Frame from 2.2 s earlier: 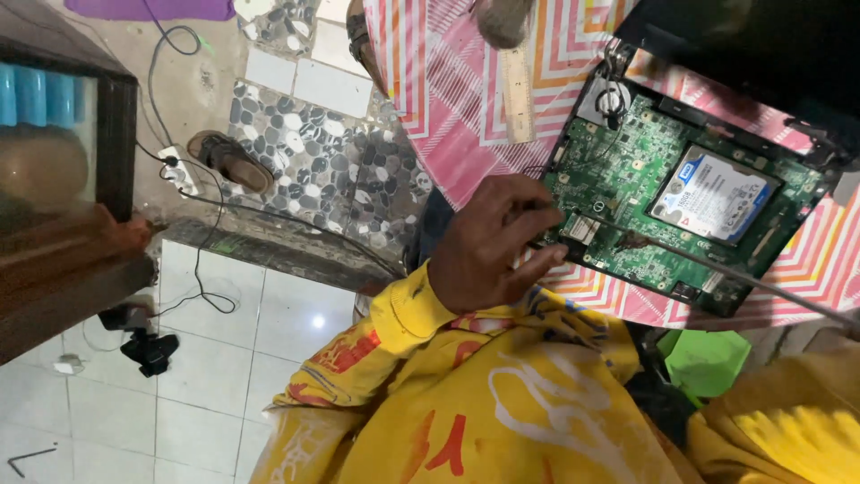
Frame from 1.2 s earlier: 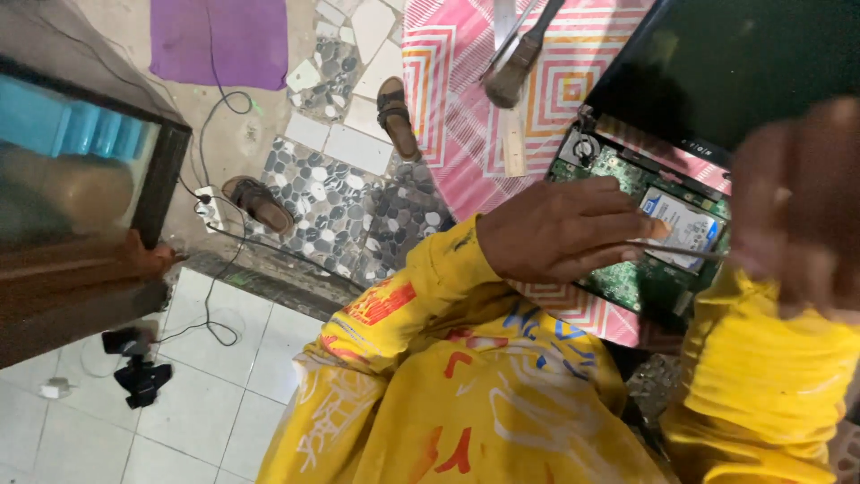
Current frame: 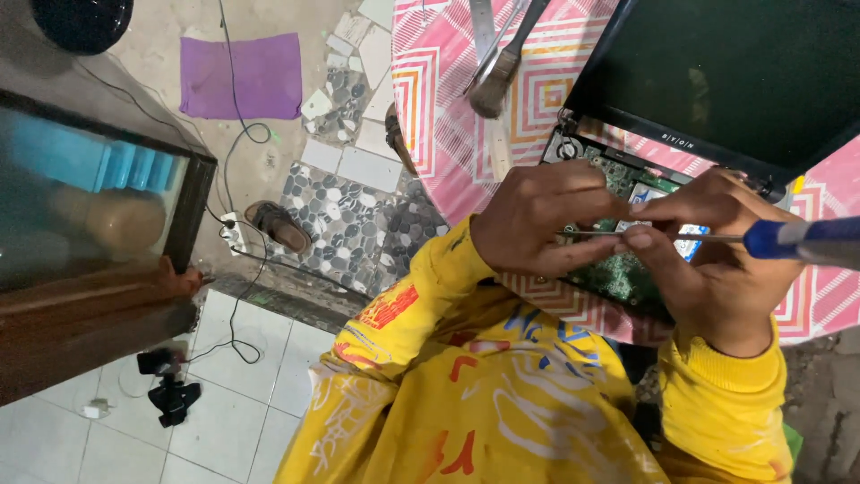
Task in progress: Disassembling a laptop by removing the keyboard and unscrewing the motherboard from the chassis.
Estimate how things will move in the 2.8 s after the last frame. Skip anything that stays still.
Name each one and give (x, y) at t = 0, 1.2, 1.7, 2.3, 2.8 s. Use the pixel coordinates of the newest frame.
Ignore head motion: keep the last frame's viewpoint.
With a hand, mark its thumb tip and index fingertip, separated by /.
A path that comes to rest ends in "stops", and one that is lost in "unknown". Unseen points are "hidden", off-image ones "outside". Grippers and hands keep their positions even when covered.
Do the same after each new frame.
long screwdriver with blue handle: (726, 238) (749, 254) (786, 259) (791, 277) (712, 247)
left hand: (631, 244)/(620, 218) (559, 242)/(568, 223) (566, 228)/(559, 225) (584, 225)/(577, 210) (570, 236)/(559, 221)
right hand: (629, 217)/(645, 213) (816, 258)/(766, 256) (815, 257)/(777, 254) (817, 269)/(780, 277) (726, 232)/(696, 252)

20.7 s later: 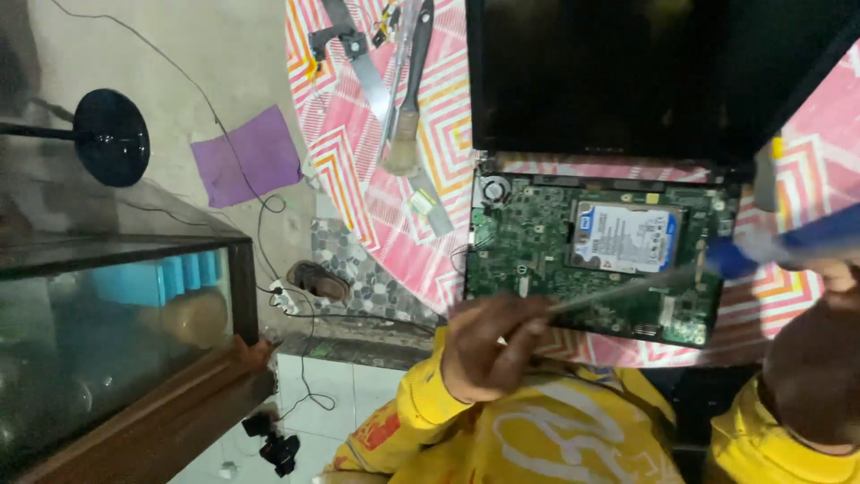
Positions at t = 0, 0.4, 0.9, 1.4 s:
long screwdriver with blue handle: (679, 274) (448, 168) (457, 201) (457, 201)
left hand: (535, 322)/(554, 305) (427, 248)/(425, 237) (389, 108)/(374, 121) (355, 111)/(351, 142)
right hand: outside/(852, 243) (774, 291)/(792, 275) (787, 275)/(789, 278) (780, 278)/(778, 277)

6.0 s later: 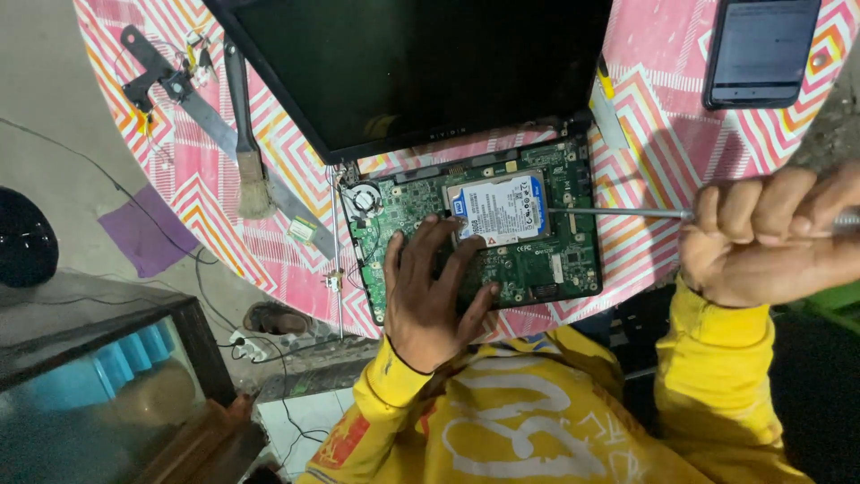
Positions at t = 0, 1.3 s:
silver metal screwdriver: (699, 215) (722, 205)
left hand: (494, 282)/(477, 245) (527, 276)/(483, 229)
right hand: outside/(801, 249) outside/(794, 212)

